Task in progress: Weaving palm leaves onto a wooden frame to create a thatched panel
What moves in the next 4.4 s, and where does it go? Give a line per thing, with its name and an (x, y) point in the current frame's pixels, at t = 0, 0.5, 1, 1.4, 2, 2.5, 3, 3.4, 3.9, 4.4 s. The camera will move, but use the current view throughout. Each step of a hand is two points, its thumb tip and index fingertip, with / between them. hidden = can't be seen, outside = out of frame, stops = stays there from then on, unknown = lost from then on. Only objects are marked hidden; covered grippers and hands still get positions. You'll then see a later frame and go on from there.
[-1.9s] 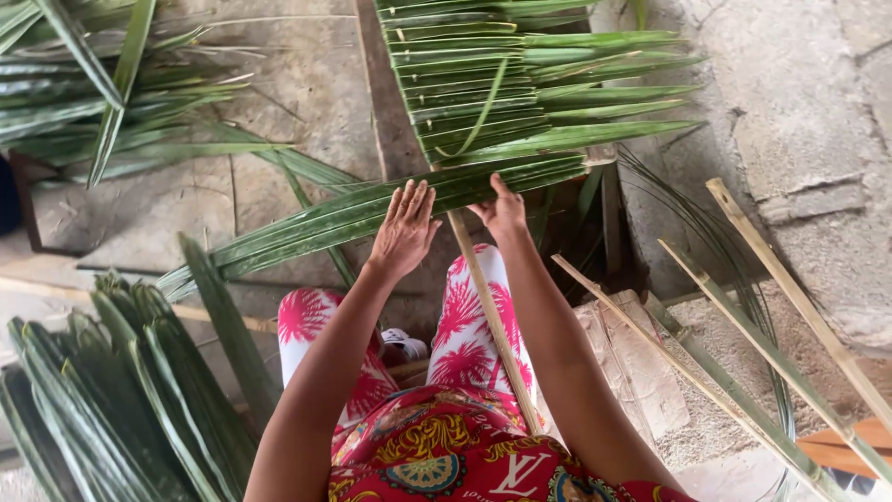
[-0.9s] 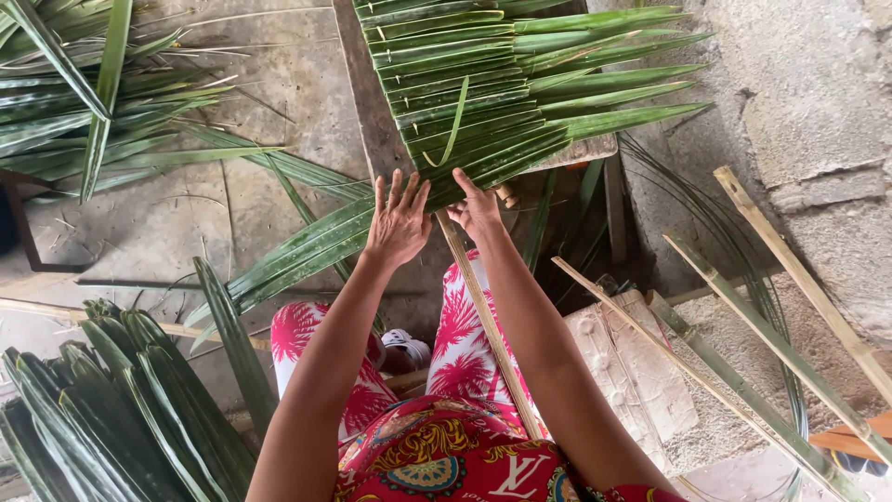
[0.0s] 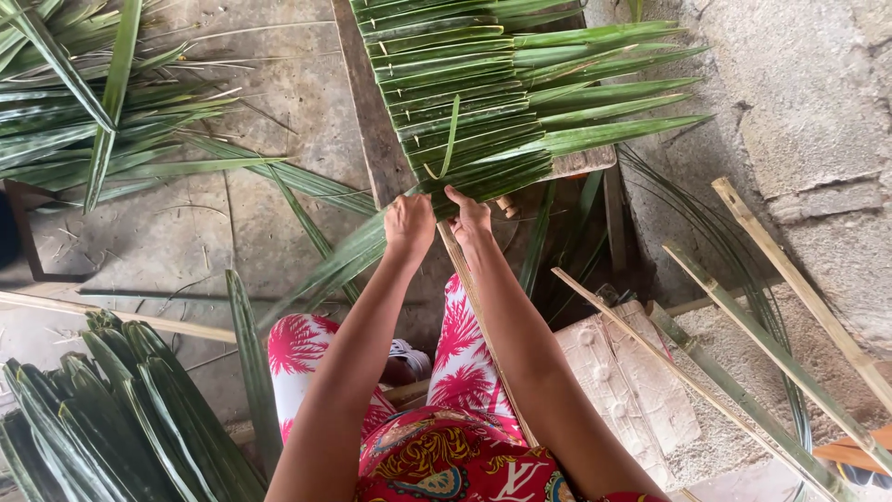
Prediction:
green palm leaf pair: (379, 234) (480, 179) (503, 182) (510, 172) (527, 162) (540, 181) (548, 208) stops
palm thatch panel on a bamboo slat: (481, 91) (475, 87) (477, 83) (474, 77) (470, 75) (472, 69) (475, 68) (471, 65) stops
left hand: (427, 200)/(423, 213) (432, 190)/(427, 201) (437, 183)/(432, 189) (437, 180)/(432, 187) (436, 178)/(429, 184) (436, 179)/(430, 177) (432, 182)/(431, 180) (427, 173)/(427, 178) (412, 173)/(422, 182) (412, 178)/(426, 182)
right hand: (442, 184)/(460, 194) (439, 183)/(454, 195) (469, 182)/(464, 228) (495, 151)/(500, 173) (492, 158)/(498, 182) (496, 175)/(501, 182) (497, 190)/(504, 201) (493, 190)/(496, 209) stops

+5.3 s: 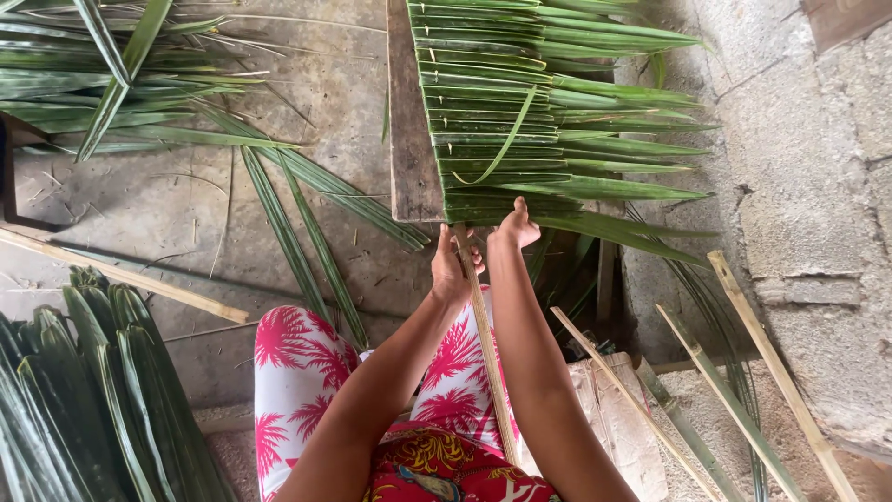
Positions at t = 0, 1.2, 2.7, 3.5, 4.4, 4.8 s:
thin green stitching strip: (506, 145) (506, 145) (506, 145) (546, 134) (468, 190) (469, 187)
left hand: (445, 222)/(472, 233) (443, 224)/(472, 235) (455, 193)/(448, 202) (498, 149)/(539, 154) (453, 174)/(460, 171) (450, 173)/(461, 170)
right hand: (520, 198)/(523, 218) (515, 196)/(517, 212) (503, 194)/(497, 204) (473, 191)/(478, 199) stops

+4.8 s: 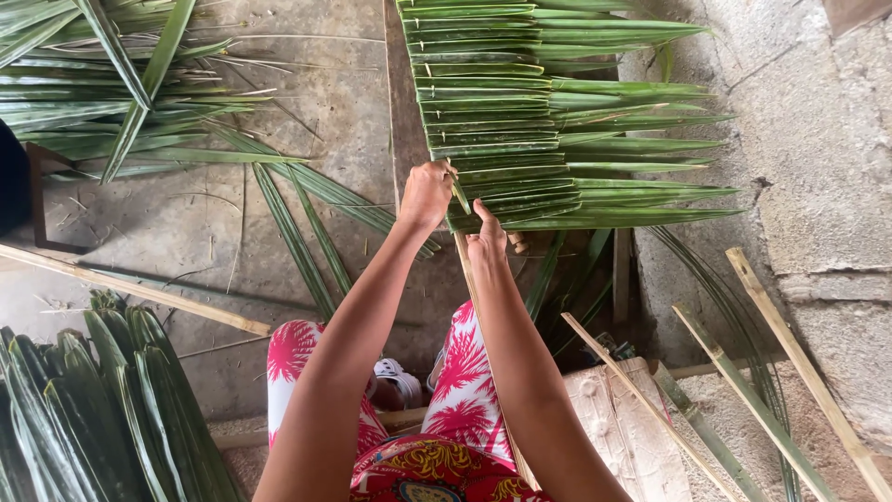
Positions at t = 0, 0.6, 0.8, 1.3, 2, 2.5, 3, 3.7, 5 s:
thin green stitching strip: (460, 194) (465, 200) (466, 205) (468, 207) (481, 189) (477, 190) (476, 190) (475, 195) (474, 203)
left hand: (447, 179)/(457, 176) (455, 187)/(463, 183) (456, 188)/(463, 186) (458, 189)/(465, 189) (440, 182)/(443, 173) (457, 227)/(459, 229) (439, 213)/(442, 203) (453, 220)/(459, 222) (446, 214)/(450, 212)

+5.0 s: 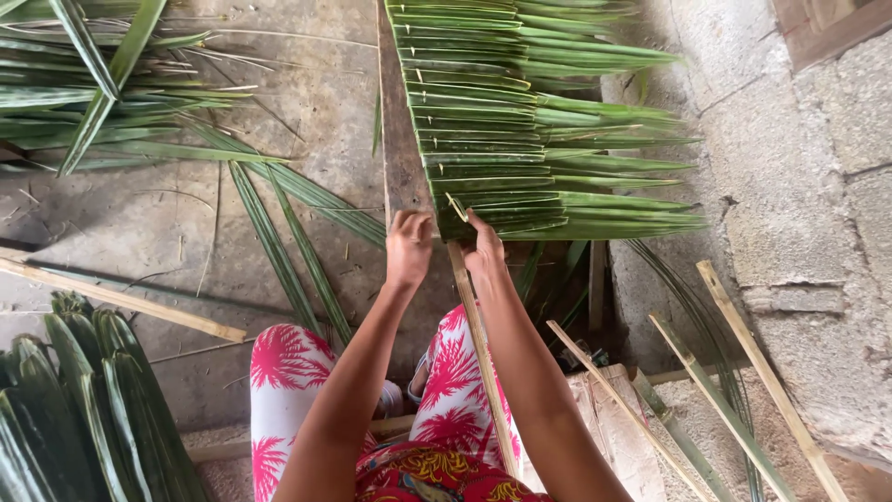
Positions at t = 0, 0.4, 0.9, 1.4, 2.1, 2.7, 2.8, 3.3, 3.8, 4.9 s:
green palm leaf pair: (551, 223) (552, 218) (546, 225) (539, 215) (545, 208) (539, 211) (539, 208) (534, 200) (528, 208) hidden
palm thatch panel on a bamboo slat: (502, 121) (505, 122) (500, 120) (495, 110) (501, 102) (495, 103) (496, 101) (491, 96) (482, 104) (466, 84)
thin green stitching strip: (457, 208) (456, 207) (453, 209) (442, 198) (444, 196) (459, 257) (462, 271) (455, 274) (456, 266) (480, 193)
left hand: (431, 217)/(435, 215) (454, 211)/(455, 213) (449, 195)/(449, 198) (463, 226)/(469, 221) (452, 215)/(456, 204) (495, 292)/(491, 307) (488, 301)/(489, 321) (478, 306)/(483, 321) (503, 322)/(493, 277) (160, 448)/(135, 460)
right hand: (463, 204)/(463, 217) (466, 203)/(474, 225) (462, 202)/(470, 228) (455, 190)/(461, 211) (458, 192)/(456, 210) (444, 199)/(455, 217) (442, 191)/(450, 204) (449, 187)/(458, 203) (453, 199)/(454, 210) (479, 244)/(475, 240)

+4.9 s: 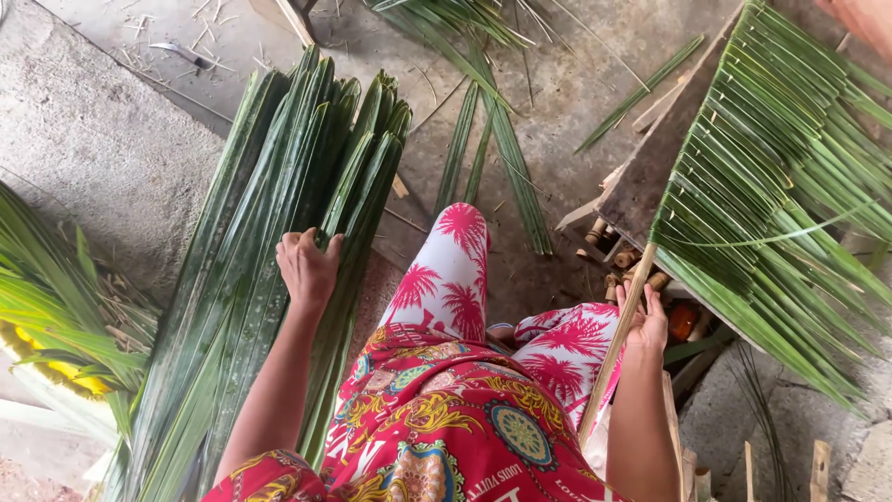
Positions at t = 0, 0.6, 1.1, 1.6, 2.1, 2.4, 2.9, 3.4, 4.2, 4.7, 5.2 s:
green palm leaf pair: hidden hidden hidden hidden (225, 273) (212, 276) (241, 235) (291, 263) (348, 252) (431, 271) (439, 275)
palm thatch panel on a bamboo slat: (767, 160) (762, 175) (763, 169) (759, 166) (762, 169) (760, 167) (760, 166) (758, 169) (756, 206) stops
left hand: (337, 238)/(315, 233) (279, 215)/(281, 232) (332, 238)/(316, 224) (322, 241)/(315, 218) (246, 212)/(232, 206) (232, 206)/(220, 204) (266, 195)/(240, 168) (341, 244)/(308, 241) (392, 236)/(353, 215) (460, 264)/(437, 239) (442, 256)/(441, 238)
right hand: (654, 288)/(647, 283) (655, 293)/(650, 287) (655, 293)/(649, 286) (654, 292)/(648, 284) (654, 293)/(648, 284) (653, 293)/(648, 285) (653, 292)/(647, 284) (652, 293)/(646, 284) (580, 269)/(587, 257) (463, 241)/(460, 243) (476, 248)/(474, 248)

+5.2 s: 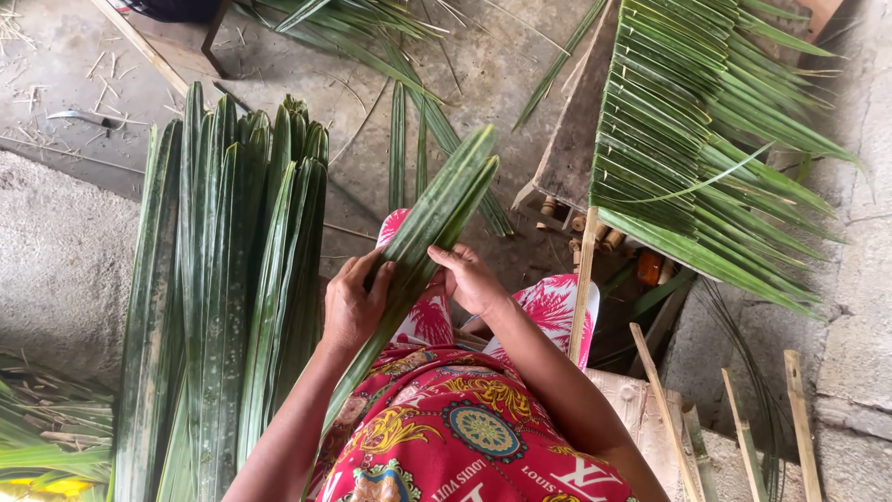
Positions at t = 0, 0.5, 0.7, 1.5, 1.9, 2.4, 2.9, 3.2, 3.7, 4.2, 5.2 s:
green palm leaf pair: (393, 286) (397, 284) (403, 284) (554, 204) (481, 180) (486, 206) (498, 210) (487, 209) (488, 208) (499, 220) (654, 263)
palm thatch panel on a bamboo slat: (680, 132) (680, 132) (680, 132) (680, 132) (680, 132) (680, 132) (680, 132) (680, 132) (694, 171) (685, 173) (693, 170)
left hand: (390, 267)/(386, 248) (391, 273)/(384, 255) (396, 275)/(390, 256) (522, 291)/(519, 244) (568, 262)/(596, 229) (577, 248)/(599, 220) (580, 245)/(599, 221) (579, 246)/(597, 219) (562, 225)/(563, 220) (597, 232)/(566, 240) (594, 230)/(581, 230)
right hand: (424, 250)/(423, 250) (431, 245)/(427, 250) (437, 247)/(436, 251) (782, 286)/(776, 291) (644, 246)/(636, 249) (633, 246)/(626, 252) (632, 240)/(621, 249) (605, 234)/(595, 244) (615, 225)/(609, 237) (601, 231)/(595, 245) (633, 253)/(615, 273)

